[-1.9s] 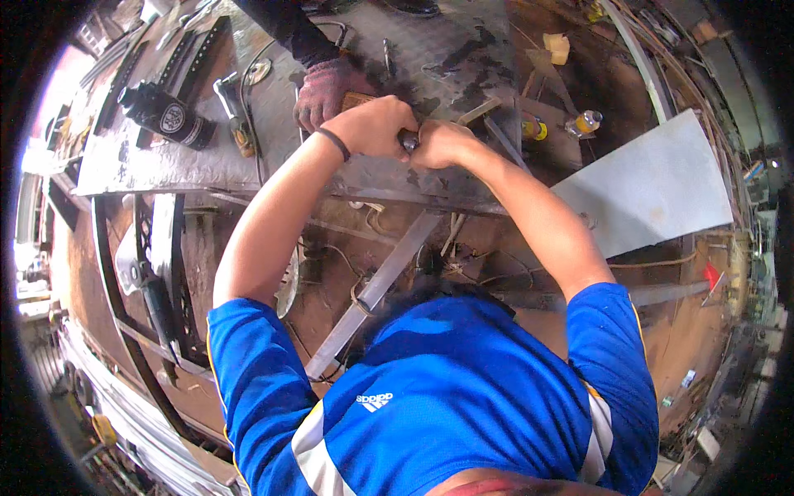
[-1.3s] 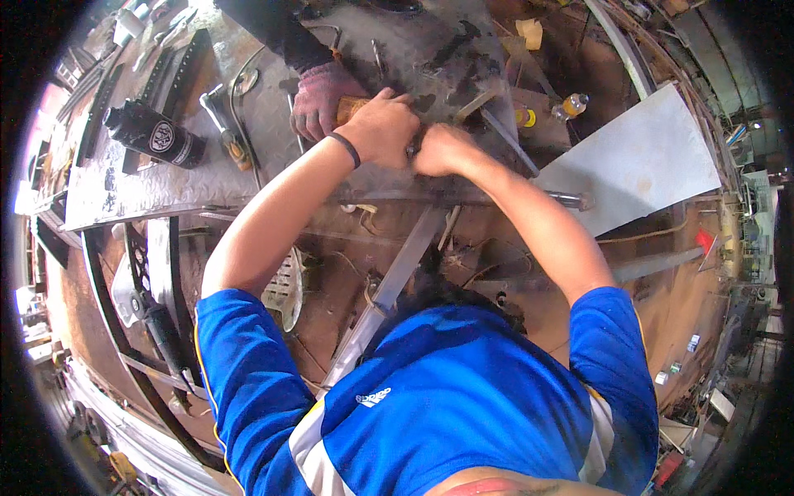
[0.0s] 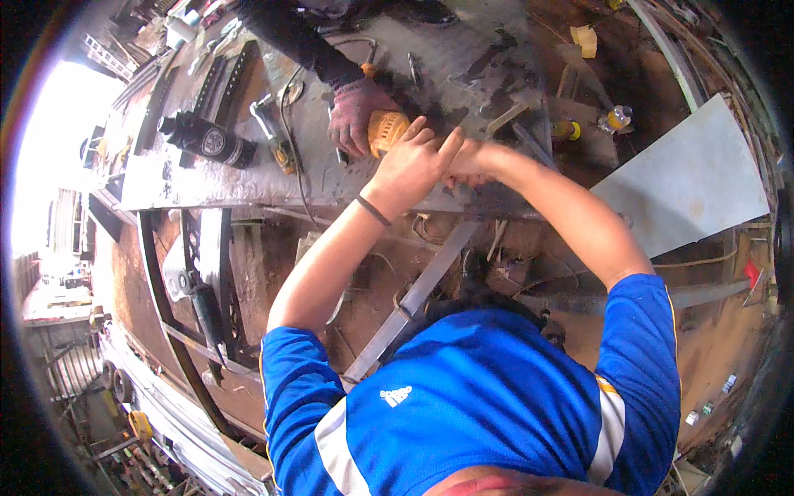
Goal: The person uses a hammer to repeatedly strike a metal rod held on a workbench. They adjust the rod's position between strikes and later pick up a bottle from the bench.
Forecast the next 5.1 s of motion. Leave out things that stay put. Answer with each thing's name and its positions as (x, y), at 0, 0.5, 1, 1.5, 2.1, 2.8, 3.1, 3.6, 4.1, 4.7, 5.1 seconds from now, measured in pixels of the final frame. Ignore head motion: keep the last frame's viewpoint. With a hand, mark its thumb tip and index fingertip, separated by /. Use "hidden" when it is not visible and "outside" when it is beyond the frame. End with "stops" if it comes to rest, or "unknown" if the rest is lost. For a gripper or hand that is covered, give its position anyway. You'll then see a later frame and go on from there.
orange electric drill: (388, 131) (389, 130) (397, 132) (394, 132) (386, 142) (389, 145) (387, 145) (388, 147) (395, 143) (391, 134) (413, 125)
left hand: (439, 171)/(461, 127) (446, 170)/(464, 125) (458, 166)/(478, 124) (458, 166)/(474, 135) (419, 207)/(426, 179) (439, 206)/(455, 207) (437, 204)/(454, 202) (450, 199)/(464, 202) (429, 213)/(433, 227) (404, 161)/(417, 121) (433, 152)/(428, 140)
right hand: (445, 181)/(451, 180) (437, 179)/(452, 182) (451, 172)/(459, 174) (451, 173)/(457, 179) (422, 195)/(423, 208) (420, 174)/(454, 206) (414, 183)/(455, 197) (422, 182)/(437, 173) (440, 156)/(452, 152) (420, 168)/(438, 157) (448, 176)/(464, 150)

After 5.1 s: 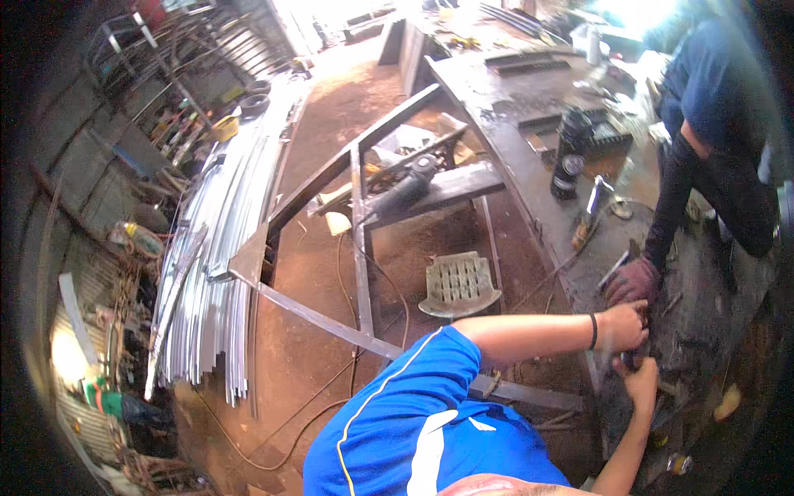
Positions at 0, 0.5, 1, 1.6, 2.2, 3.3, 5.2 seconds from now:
orange electric drill: (638, 317) (625, 306) (626, 303) (631, 308) (630, 303) (624, 304) (634, 305)
left hand: (625, 343)/(632, 334) (614, 355)/(624, 348) (614, 347)/(642, 348) (622, 352)/(659, 361) (614, 343)/(652, 351) (615, 347)/(648, 358) (611, 352)/(641, 355)
right hand: (613, 363)/(633, 363) (608, 368)/(625, 367) (608, 358)/(605, 359) (609, 356)/(606, 355) (604, 363)/(604, 364) (595, 366)/(599, 361) (604, 361)/(614, 367)

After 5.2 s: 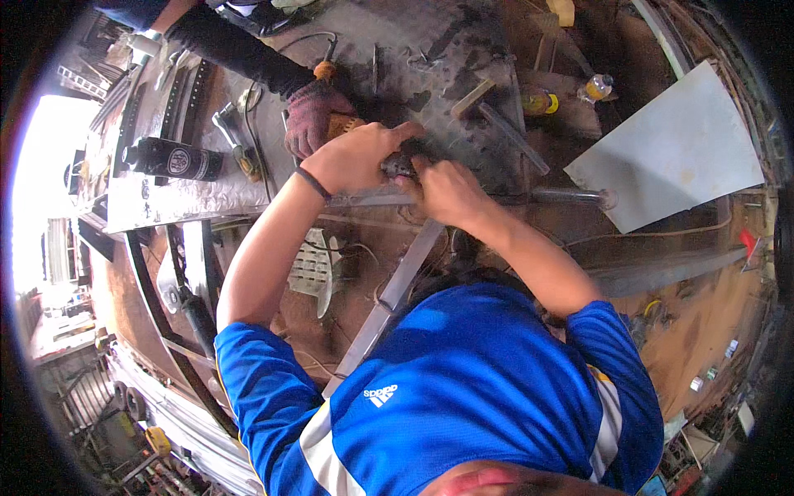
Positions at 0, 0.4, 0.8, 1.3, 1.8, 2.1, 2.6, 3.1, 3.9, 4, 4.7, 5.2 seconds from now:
orange electric drill: (346, 128) (342, 131) (350, 128) (349, 139) stops
left hand: (392, 175)/(415, 133) (393, 173)/(420, 124) (392, 169)/(430, 113) (393, 183)/(401, 175) (397, 171)/(421, 160) (397, 163)/(421, 149) (408, 168)/(422, 166) (403, 167)/(421, 167) (407, 169)/(423, 175) stops
right hand: (401, 185)/(419, 168) (399, 181)/(416, 169) (395, 180)/(410, 165) (382, 148)/(410, 159) (385, 168)/(404, 151) (386, 169)/(403, 154) (388, 180)/(384, 132) (388, 181)/(382, 133) (388, 183)/(373, 122) (385, 177)/(372, 120) (388, 175)/(380, 119) (382, 176)/(414, 165)

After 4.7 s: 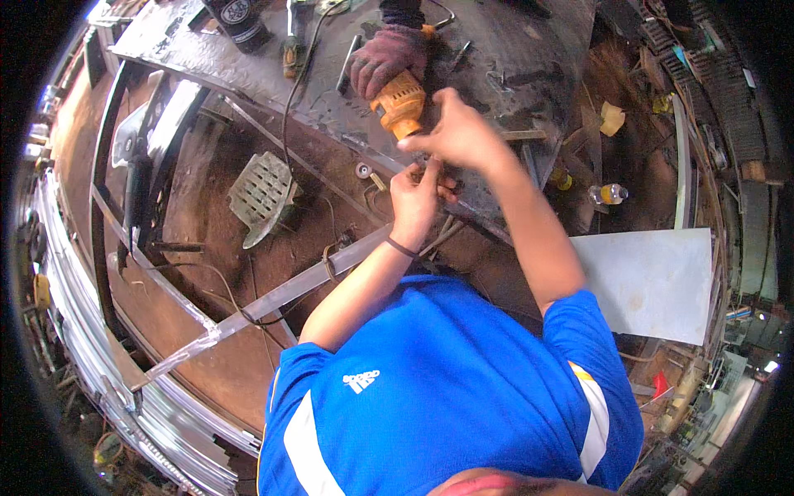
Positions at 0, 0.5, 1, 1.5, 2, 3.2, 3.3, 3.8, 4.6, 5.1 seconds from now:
metal drill bit: (460, 55) (460, 55) (460, 55) (460, 55) (460, 55) (460, 55) (460, 55) (460, 55) (460, 55) (454, 110)
left hand: (437, 158)/(441, 171) (438, 157)/(446, 172) (433, 165)/(440, 177) (436, 157)/(445, 175) (434, 168)/(438, 182) (418, 168)/(426, 168) (421, 167)/(430, 171) (401, 146)/(432, 153) (396, 161)/(415, 160) (398, 148)/(427, 160)
right hand: (415, 150)/(440, 100) (412, 146)/(440, 156) (408, 153)/(439, 149) (410, 153)/(439, 159) (401, 155)/(441, 153) (398, 151)/(422, 151) (403, 146)/(431, 152) (396, 141)/(409, 142) (381, 143)/(391, 128) (456, 57)/(455, 53)

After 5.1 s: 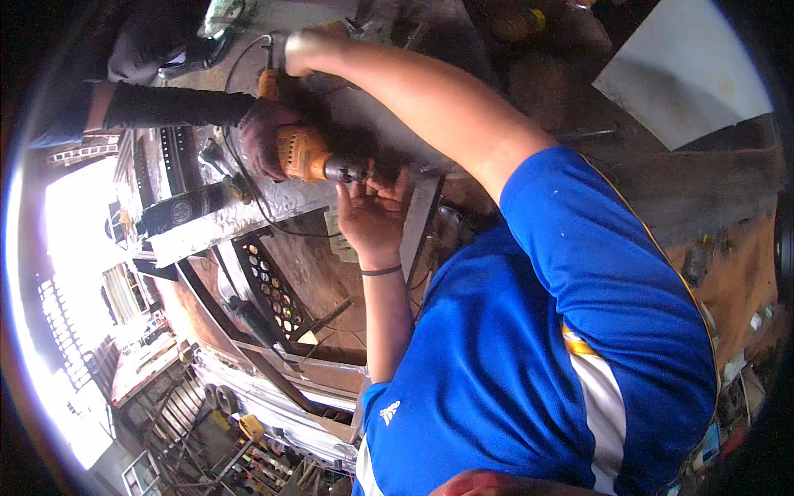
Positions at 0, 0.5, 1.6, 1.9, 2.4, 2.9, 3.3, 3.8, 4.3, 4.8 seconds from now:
orange electric drill: (301, 153) (304, 151) (301, 146) (291, 141) (287, 139) (280, 136) (282, 139) (294, 147) stops
metal drill bit: (340, 109) (391, 179) (389, 163) (370, 156) (369, 155) (373, 156) (374, 161) stops
left hand: (337, 184)/(368, 163) (324, 175)/(359, 174) (347, 182)/(331, 148) (343, 170)/(342, 117) (349, 174)/(351, 103) (348, 170)/(362, 99) (342, 173)/(363, 107) (345, 178)/(357, 112) (352, 174)/(362, 112) (351, 176)/(357, 112)
right hand: (303, 65)/(304, 58) (420, 208)/(428, 205) (410, 168)/(415, 155) (373, 171)/(387, 149) (376, 168)/(390, 148) (382, 170)/(388, 149) (377, 171)/(390, 148) (380, 173)/(395, 152) (376, 172)/(391, 152) (373, 175)/(391, 153)

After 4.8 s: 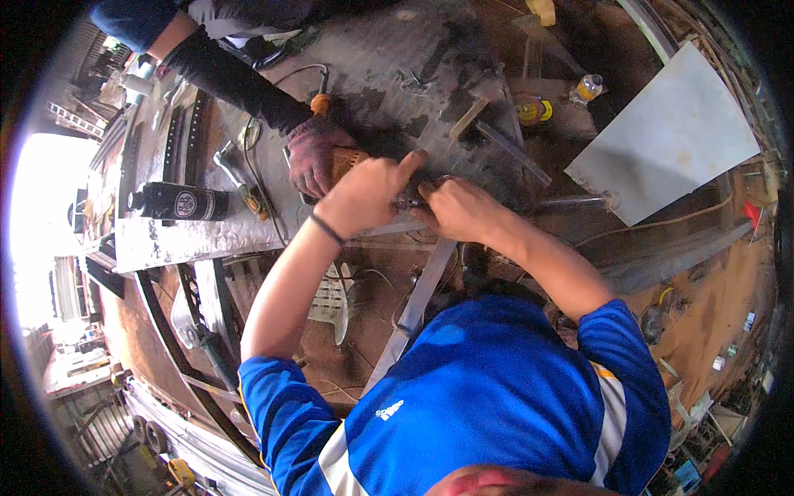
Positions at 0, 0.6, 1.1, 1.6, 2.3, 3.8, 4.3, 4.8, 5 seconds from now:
orange electric drill: (349, 164) (351, 170) (357, 176) (347, 159) (354, 185) (342, 165) stops
metal drill bit: (419, 205) (417, 195) (419, 193) (434, 189) (420, 189) hidden hidden (445, 197) (447, 197)
left hand: (395, 209)/(417, 153) (396, 197)/(422, 146) (394, 192)/(422, 144) (398, 195)/(413, 139) (386, 204)/(414, 142) (387, 211)/(422, 155) (390, 200)/(414, 167) stops
right hand: (417, 213)/(432, 197) (410, 206)/(428, 192) (411, 204)/(427, 185) (409, 204)/(427, 202) (410, 211)/(434, 200) (401, 216)/(420, 201) (403, 211)/(415, 195) (409, 191)/(415, 204) (408, 190)/(410, 196)

